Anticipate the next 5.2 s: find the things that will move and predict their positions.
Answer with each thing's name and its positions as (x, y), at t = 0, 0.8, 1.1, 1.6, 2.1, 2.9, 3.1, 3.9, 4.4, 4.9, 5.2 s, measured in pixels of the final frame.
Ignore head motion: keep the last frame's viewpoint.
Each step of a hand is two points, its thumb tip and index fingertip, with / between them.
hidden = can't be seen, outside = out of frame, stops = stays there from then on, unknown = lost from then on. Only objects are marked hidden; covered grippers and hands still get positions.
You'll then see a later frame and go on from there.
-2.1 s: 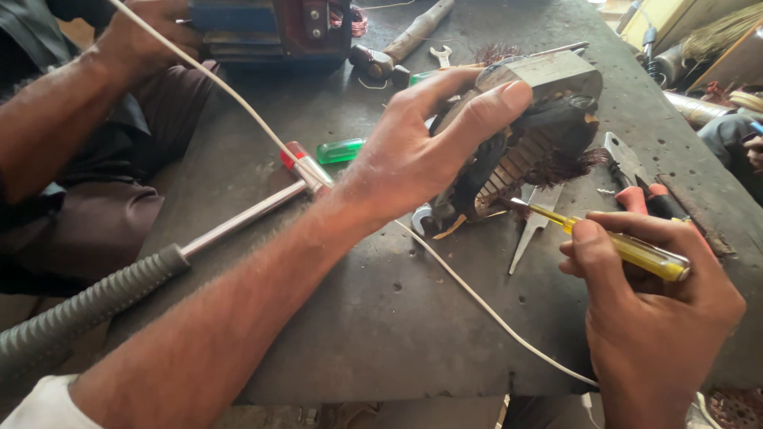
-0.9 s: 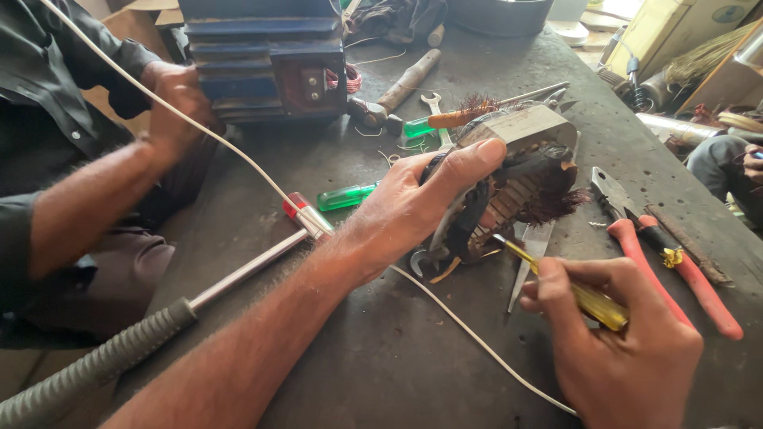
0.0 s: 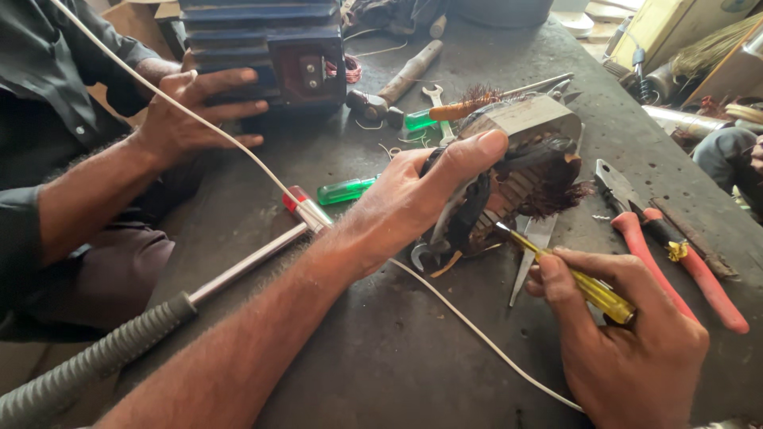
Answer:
yellow-handled screwdriver: (570, 275) (580, 282) (570, 272) (584, 257) (583, 266) (553, 269) (553, 269) (544, 264) (552, 257) (569, 245) (573, 252)
left hand: (493, 132)/(505, 181) (487, 145)/(498, 193) (489, 142)/(503, 185) (484, 148)/(495, 203) (485, 147)/(495, 205) (476, 157)/(500, 181) (477, 157)/(501, 179) (488, 145)/(498, 177) (489, 144)/(500, 160) (489, 138)/(504, 148) (489, 140)/(506, 147)
right hand: (549, 260)/(559, 258) (570, 262)/(578, 264) (551, 257)/(561, 258) (568, 251)/(580, 237) (573, 258)/(577, 247) (536, 260)/(538, 247) (538, 261)/(540, 248) (523, 267)/(531, 236) (536, 263)/(534, 232) (557, 254)/(558, 225) (563, 256)/(561, 230)

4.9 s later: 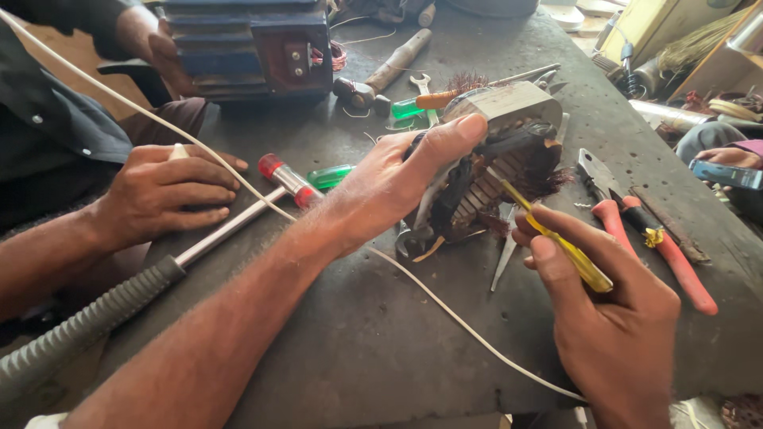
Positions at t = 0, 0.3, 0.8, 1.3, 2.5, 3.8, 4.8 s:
yellow-handled screwdriver: (553, 232) (557, 239) (571, 260) (571, 273) (548, 257) (553, 259) (526, 251)
left hand: (472, 122)/(490, 135) (472, 124)/(492, 134) (468, 120)/(490, 162) (467, 124)/(486, 157) (463, 118)/(488, 153) (458, 130)/(485, 153) (465, 135)/(485, 132)
right hand: (541, 241)/(543, 212) (547, 243)/(546, 218) (561, 247)/(556, 236) (571, 247)/(557, 241) (535, 245)/(533, 236) (539, 246)/(536, 238) (509, 252)/(506, 225)

